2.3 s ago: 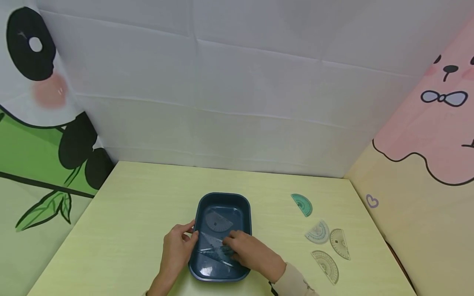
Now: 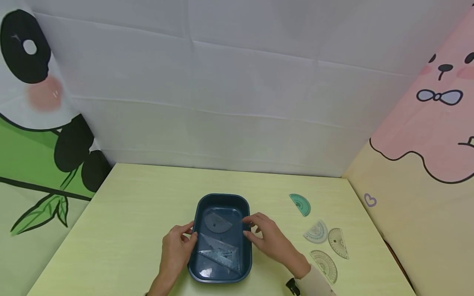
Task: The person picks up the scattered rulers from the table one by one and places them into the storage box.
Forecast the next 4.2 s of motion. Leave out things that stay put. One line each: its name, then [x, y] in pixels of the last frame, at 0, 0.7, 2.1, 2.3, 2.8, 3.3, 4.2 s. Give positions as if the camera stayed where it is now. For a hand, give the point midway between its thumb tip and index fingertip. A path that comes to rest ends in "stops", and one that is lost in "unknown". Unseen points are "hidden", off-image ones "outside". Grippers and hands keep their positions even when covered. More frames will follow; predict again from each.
right hand: [237, 227] [253, 215] [275, 203] [277, 203] [281, 201] [285, 200] [292, 201]

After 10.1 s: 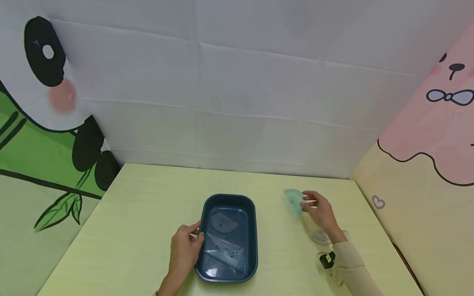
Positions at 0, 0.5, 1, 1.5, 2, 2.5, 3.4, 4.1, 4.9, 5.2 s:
green plastic protractor: [295, 200] [287, 199] [279, 200] [268, 203] [254, 211] [243, 219] [234, 230] [227, 241] stops
right hand: [295, 198] [288, 198] [279, 197] [269, 201] [255, 207] [243, 214] [232, 224] [225, 232] stops

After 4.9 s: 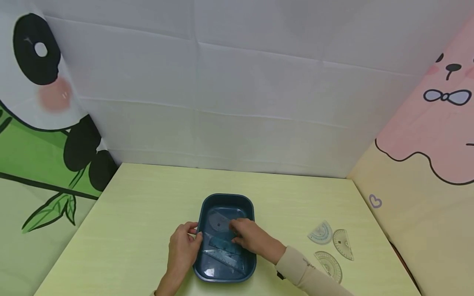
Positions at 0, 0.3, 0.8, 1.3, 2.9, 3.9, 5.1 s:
right hand: [224, 235] [225, 234] [224, 230] [231, 224] [270, 223] [287, 232] [313, 250]

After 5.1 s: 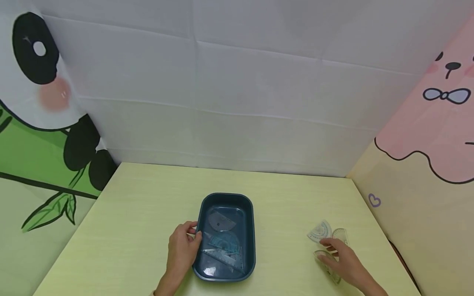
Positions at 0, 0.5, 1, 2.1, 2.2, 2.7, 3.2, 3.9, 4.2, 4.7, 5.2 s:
large clear protractor: [327, 265] [328, 264] [327, 263] [326, 262] [326, 262] [326, 264] [322, 262] [315, 255] [311, 251] [307, 245] [300, 239]
right hand: [311, 249] [317, 254] [319, 258] [320, 258] [320, 258] [322, 257] [319, 253] [313, 246] [310, 241] [304, 236] [297, 231]

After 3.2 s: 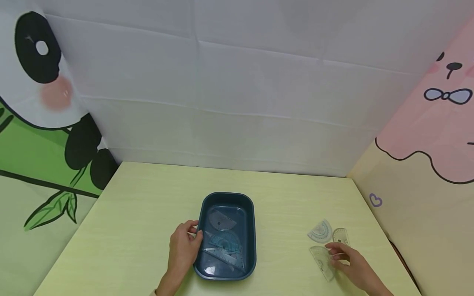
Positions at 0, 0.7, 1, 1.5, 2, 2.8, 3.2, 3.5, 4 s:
large clear protractor: [323, 261] [316, 255] [311, 250] [308, 244] [301, 239] [285, 233] [278, 230] [269, 230] [259, 230]
right hand: [320, 253] [314, 246] [310, 241] [304, 235] [298, 231] [282, 225] [275, 223] [267, 222] [256, 223]

